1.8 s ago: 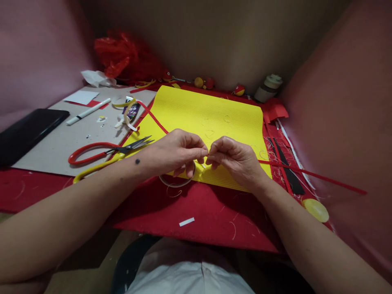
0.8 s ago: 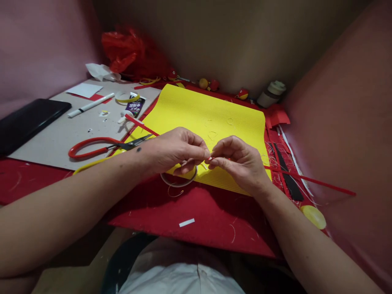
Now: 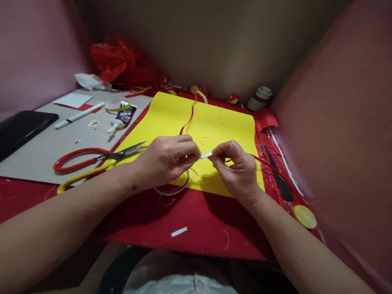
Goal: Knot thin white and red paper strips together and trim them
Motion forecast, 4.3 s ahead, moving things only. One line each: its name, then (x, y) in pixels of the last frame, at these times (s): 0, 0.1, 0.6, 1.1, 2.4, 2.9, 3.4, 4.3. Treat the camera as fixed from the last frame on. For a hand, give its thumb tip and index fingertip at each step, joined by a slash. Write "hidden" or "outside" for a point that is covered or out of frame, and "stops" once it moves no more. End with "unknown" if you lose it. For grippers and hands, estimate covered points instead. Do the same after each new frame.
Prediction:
white and red paper strip: (190, 119) (195, 119) (198, 114) (198, 117) (199, 127) stops
left hand: (198, 158)/(200, 161) (197, 156)/(199, 159) (196, 154)/(198, 156) (198, 156)/(199, 159) (203, 162)/(198, 171) stops
right hand: (212, 156)/(215, 158) (212, 156)/(215, 157) (212, 156)/(214, 155) (205, 158)/(203, 165) (200, 164)/(203, 173) (200, 163)/(204, 172) (197, 163)/(204, 171) (200, 165)/(205, 175)

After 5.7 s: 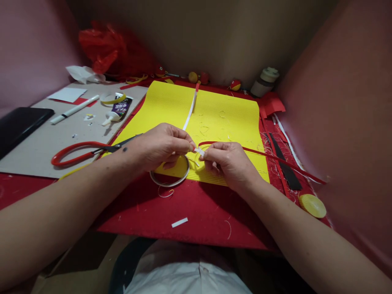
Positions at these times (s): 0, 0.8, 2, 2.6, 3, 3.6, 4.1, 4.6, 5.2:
long red paper strip: (265, 154) (264, 155) (259, 151) (204, 140) (290, 174) (294, 182) (295, 184) (295, 186) (300, 193)
white and red paper strip: (191, 110) (205, 119) (204, 113) stops
left hand: (196, 150)/(194, 152) (187, 143)/(187, 143) (190, 136)/(188, 138) (191, 139)/(190, 141) (193, 141)/(192, 144) (195, 144)/(194, 147) (195, 145)/(195, 148) stops
right hand: (202, 157)/(206, 162) (203, 158)/(207, 163) (194, 140)/(200, 126) (205, 139)/(205, 142) (196, 139)/(203, 145) (198, 142)/(204, 147) (199, 144)/(205, 148) (199, 144)/(207, 149) (200, 145)/(209, 151)

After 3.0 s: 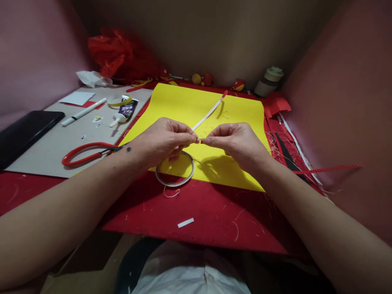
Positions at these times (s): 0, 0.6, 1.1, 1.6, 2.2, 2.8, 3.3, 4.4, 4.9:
long red paper strip: (300, 172) (304, 181) (306, 183) (306, 185) (311, 193) (314, 195) (334, 203) (340, 209) (331, 194)
left hand: (198, 141)/(197, 143) (200, 144)/(199, 147) (200, 144)/(200, 147) (199, 145)/(201, 147) (203, 146)/(200, 148) (203, 147)/(200, 149) (201, 148)/(201, 149) (205, 149)/(203, 151) (206, 149)/(203, 153)
right hand: (202, 138)/(208, 144) (203, 141)/(209, 147) (204, 143)/(210, 147) (204, 144)/(212, 148) (205, 144)/(214, 150) (205, 146)/(213, 151) (203, 144)/(206, 149) (206, 148)/(210, 151) (207, 147)/(210, 155)

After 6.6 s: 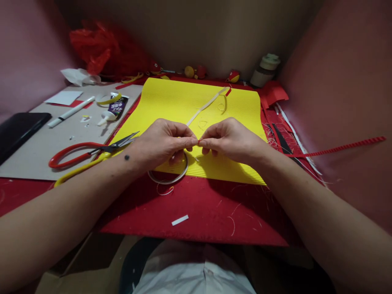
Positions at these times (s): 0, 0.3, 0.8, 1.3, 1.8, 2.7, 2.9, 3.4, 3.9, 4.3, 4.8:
long red paper strip: (300, 155) (310, 157) (214, 132) (230, 124) (235, 110) (217, 123) (232, 108) (237, 111) (228, 116) (251, 113) (250, 110)
white and red paper strip: (205, 107) (203, 108) (198, 113) (175, 104) (153, 97) hidden hidden hidden hidden hidden hidden
left hand: (197, 143)/(195, 148) (192, 139)/(191, 142) (186, 134)/(186, 137) (174, 125)/(173, 128) (169, 117)/(167, 121) (174, 127)/(175, 130) (182, 131)/(182, 135) (180, 131)/(178, 132) (169, 123)/(169, 123) (180, 130)/(181, 131) (190, 140)/(190, 143)
right hand: (200, 143)/(201, 151) (208, 138)/(209, 143) (222, 136)/(226, 142) (240, 128)/(244, 133) (254, 101)/(247, 98) (237, 125)/(233, 127) (219, 135)/(203, 113) (220, 131)/(213, 131) (235, 125)/(226, 125) (235, 135)/(218, 103) (194, 134)/(193, 140)

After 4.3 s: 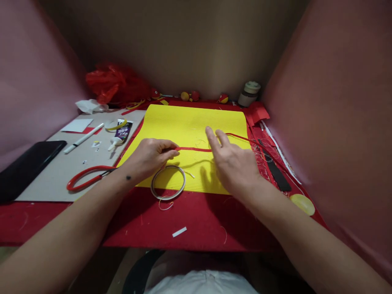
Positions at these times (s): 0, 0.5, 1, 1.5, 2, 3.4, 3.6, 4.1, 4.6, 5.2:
long red paper strip: (236, 136) (233, 136) (248, 131) (243, 141) (238, 150) (240, 143) (240, 144) (240, 143) (240, 144) (243, 143)
left hand: (178, 152)/(179, 152) (187, 161)/(187, 163) (191, 170)/(191, 171) (187, 163)/(187, 164) (191, 163)/(191, 163) (194, 166)/(194, 166) (193, 166)/(194, 166) (192, 166)/(193, 166) (193, 169)/(195, 169) (194, 169)/(193, 171)
right hand: (223, 155)/(209, 130) (190, 157)/(190, 160) (205, 149)/(206, 155) (204, 155)/(204, 159) (201, 159)/(195, 157) (199, 167)/(197, 172) (198, 168)/(197, 172) (197, 168)/(197, 173) (201, 168)/(199, 174) (196, 171)/(197, 176)

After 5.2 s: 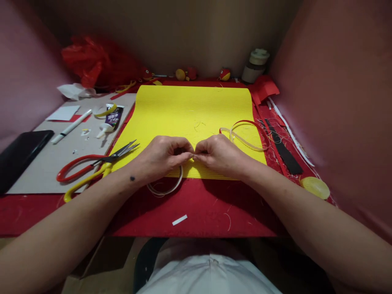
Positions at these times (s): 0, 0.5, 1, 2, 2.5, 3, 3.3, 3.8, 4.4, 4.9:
white and red paper strip: hidden hidden hidden hidden hidden (157, 82) (115, 119) (117, 126) (121, 135) (129, 134)
left hand: (192, 154)/(192, 156) (190, 157)/(191, 151) (177, 133)/(177, 132) (280, 158)/(274, 163) unknown

